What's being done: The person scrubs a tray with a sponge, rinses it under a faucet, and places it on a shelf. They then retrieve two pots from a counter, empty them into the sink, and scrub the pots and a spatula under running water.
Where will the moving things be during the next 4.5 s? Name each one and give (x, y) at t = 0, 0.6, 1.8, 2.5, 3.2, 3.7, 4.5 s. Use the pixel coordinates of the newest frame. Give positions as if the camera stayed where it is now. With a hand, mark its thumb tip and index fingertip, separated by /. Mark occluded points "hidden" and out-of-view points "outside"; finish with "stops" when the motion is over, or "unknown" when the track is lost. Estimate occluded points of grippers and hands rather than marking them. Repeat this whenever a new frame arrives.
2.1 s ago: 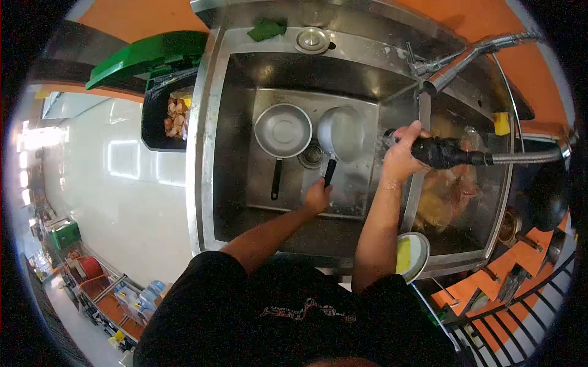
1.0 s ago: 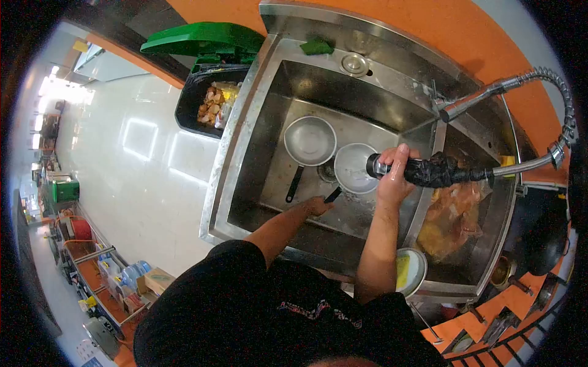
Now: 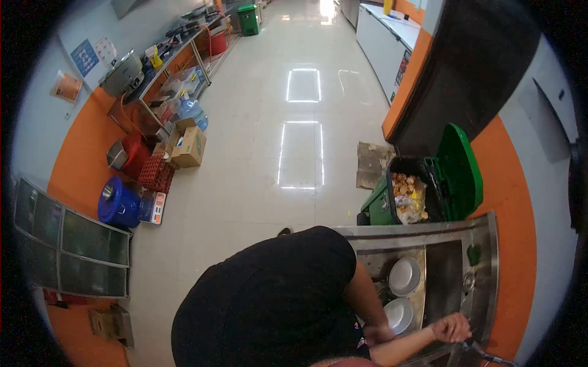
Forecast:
left hand: (421, 339)/(416, 336) (308, 203)/(302, 204) (195, 118)/(195, 123) (189, 8)/(189, 7) (174, 16)/(176, 16) (173, 29)/(174, 31) (168, 37)/(170, 38)
right hand: (470, 333)/(462, 336) (219, 110)/(218, 116) (261, 47)/(264, 45) (259, 54)/(262, 54) (232, 46)/(233, 47) (213, 30)/(215, 30) (170, 39)/(170, 40)

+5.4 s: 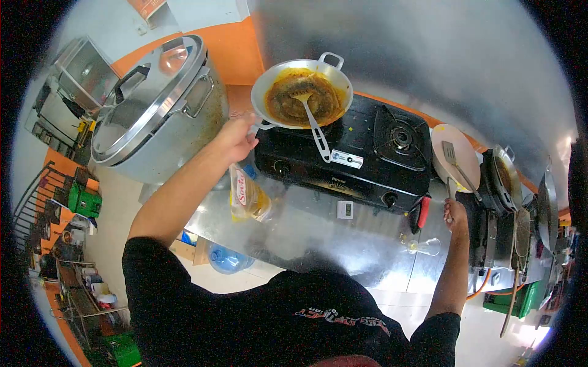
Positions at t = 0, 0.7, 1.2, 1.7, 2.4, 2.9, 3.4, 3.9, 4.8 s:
two-handled aluminium wok: (302, 95) (302, 94) (300, 95) (298, 92) (293, 88) (292, 87) (299, 88) (342, 115) (243, 340)
slotted steel spatula: (312, 122) (317, 120) (317, 122) (315, 118) (312, 110) (311, 106) (321, 110) (358, 156) outside
pale pink frying pan: (456, 159) (458, 161) (468, 166) (471, 185) (481, 211) (486, 223) (489, 243) (488, 257) (442, 319)
grey slotted turner: (459, 169) (465, 172) (475, 179) (482, 203) (491, 231) (494, 245) (495, 265) (491, 278) (436, 356)
left hand: (252, 113)/(253, 116) (265, 122)/(269, 127) (271, 120)/(276, 122) (273, 121)/(280, 126) (272, 114)/(278, 117) (273, 108)/(278, 111) (281, 111)/(283, 115) (306, 154)/(313, 152) outside
right hand: (447, 197)/(446, 200) (449, 202)/(450, 206) (454, 216)/(453, 216) (459, 240)/(456, 243) (462, 274)/(460, 278) (463, 287)/(461, 290) (462, 304)/(458, 307) (459, 322)/(456, 322) outside

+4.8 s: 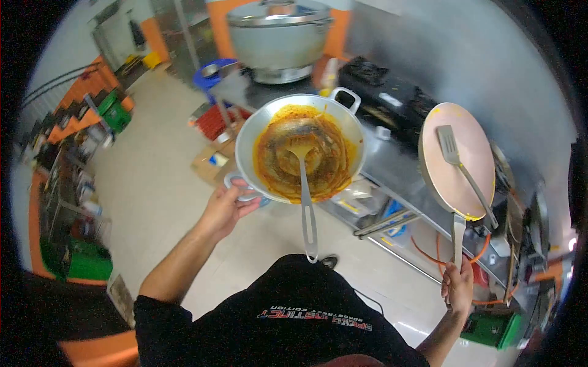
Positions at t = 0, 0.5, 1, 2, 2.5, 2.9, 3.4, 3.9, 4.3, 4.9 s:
two-handled aluminium wok: (300, 149) (174, 220) (172, 222) (228, 184) (235, 189) (262, 201) (267, 198) (212, 187) (215, 179) (231, 180)
slotted steel spatula: (306, 190) (173, 255) (185, 234) (267, 186) (279, 194) (315, 204) (320, 189) (255, 174) (244, 165) (256, 167)
pale pink frying pan: (458, 162) (266, 172) (237, 146) (320, 121) (324, 120) (374, 156) (336, 145) (243, 135) (219, 132) (212, 144)
grey slotted turner: (464, 172) (255, 190) (241, 146) (327, 121) (330, 121) (379, 154) (335, 138) (241, 134) (223, 132) (217, 144)
left hand: (244, 181)/(249, 177) (155, 274)/(153, 268) (179, 262)/(176, 258) (256, 215)/(253, 215) (273, 229)/(270, 228) (317, 238)/(310, 235) (324, 223)/(316, 223) (254, 198)/(251, 199) (247, 194)/(245, 195) (258, 191)/(255, 191)
right hand: (450, 257)/(450, 256) (283, 261)/(287, 257) (275, 201)/(277, 198) (347, 160)/(348, 158) (353, 162)/(354, 160) (400, 189)/(399, 186) (375, 159)/(370, 157) (277, 138)/(276, 138) (251, 143)/(251, 141) (251, 151)/(248, 148)

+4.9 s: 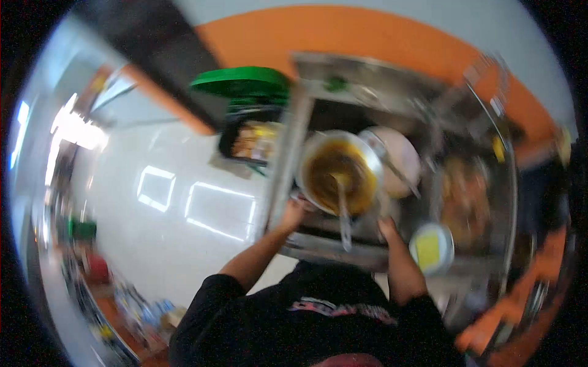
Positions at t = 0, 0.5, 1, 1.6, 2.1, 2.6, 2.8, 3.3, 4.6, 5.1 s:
black faucet spray head on flexible hose: (413, 180) (413, 180) (413, 180) (413, 180) (413, 180) (413, 180) (413, 180) (399, 179) (358, 174) (381, 177)
two-handled aluminium wok: (340, 174) (325, 181) (310, 187) (337, 187) (348, 193) stops
slotted steel spatula: (343, 206) (328, 216) (314, 220) (344, 214) (350, 220) (347, 221) (344, 212) stops
pale pink frying pan: (395, 161) (376, 180) (341, 252) stops
grey slotted turner: (395, 170) (381, 194) (380, 215) stops
yellow-green sponge: (428, 250) (428, 250) (390, 270) (388, 265) (389, 263) (399, 253) stops
left hand: (307, 201)/(309, 198) (295, 203)/(294, 202) (283, 211)/(283, 207) (313, 204)/(312, 201) (323, 209)/(322, 208) (318, 212)/(317, 216) (309, 212)/(306, 214) (386, 196)/(378, 177) (357, 201)/(357, 200) (341, 204)/(336, 206)
right hand: (376, 215)/(381, 213) (362, 230)/(369, 223) (394, 268)/(407, 259) (385, 272)/(404, 260) (389, 270)/(406, 261) (397, 226)/(399, 221) (402, 200)/(399, 198) (385, 198)/(372, 191) (370, 170)/(372, 169) (388, 169)/(396, 173)

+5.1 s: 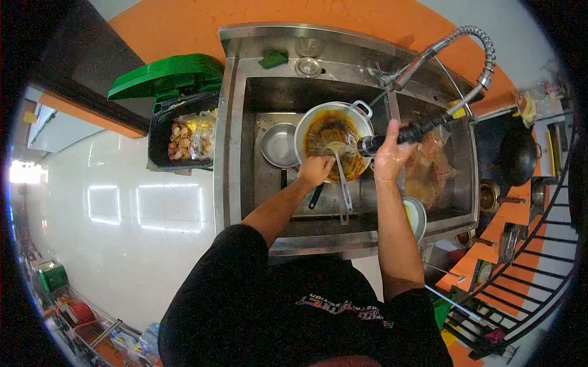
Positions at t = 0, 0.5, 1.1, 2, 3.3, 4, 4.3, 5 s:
black faucet spray head on flexible hose: (395, 139) (394, 126) (401, 127) (396, 130) (408, 125) stops
slotted steel spatula: (342, 174) (342, 174) (340, 172) (338, 178) (319, 163) (313, 185) (300, 181) (298, 190)
yellow-green sponge: (423, 227) (423, 227) (423, 227) (423, 227) (423, 227) (345, 177) (314, 153) (326, 157)
left hand: (334, 160)/(329, 163) (332, 179)/(334, 181) (358, 202)/(355, 204) (345, 189)/(346, 199) (306, 199)/(304, 209) (297, 207)/(291, 221) (285, 210)/(279, 224) (290, 218)/(284, 234)
right hand: (394, 118)/(402, 120) (389, 123)/(401, 116) (395, 123)/(407, 116) (394, 127)/(402, 120) (414, 190)/(418, 182) (352, 188)/(350, 172) (325, 156)/(321, 143) (326, 158)/(325, 144)

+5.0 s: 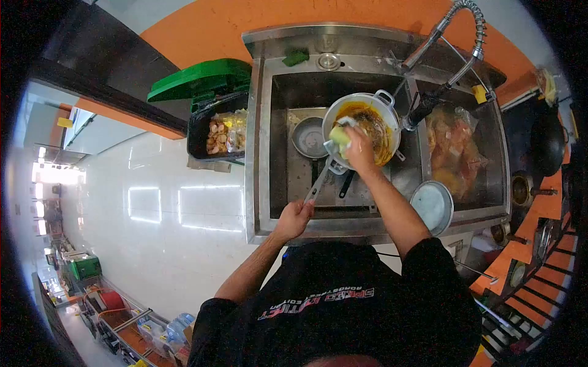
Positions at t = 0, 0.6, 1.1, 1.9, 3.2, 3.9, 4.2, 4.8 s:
slotted steel spatula: (322, 173) (317, 164) (318, 161) (320, 149) (322, 140) (310, 165) (317, 169) (324, 172)
yellow-green sponge: (340, 137) (350, 118) (356, 113) (323, 133) (312, 168) (315, 140) (336, 117) (353, 124)
left hand: (311, 197)/(306, 213) (296, 197)/(306, 215) (289, 196)/(298, 208) (309, 184)/(304, 185) (311, 181)/(306, 175) (305, 192)/(302, 187) (308, 201)/(305, 196) (308, 199)/(310, 203)
right hand: (346, 142)/(344, 128) (348, 118)/(345, 115) (357, 106)/(357, 107) (331, 138)/(332, 124) (322, 160)/(317, 148) (331, 133)/(319, 116) (339, 116)/(340, 107) (347, 121)/(350, 119)

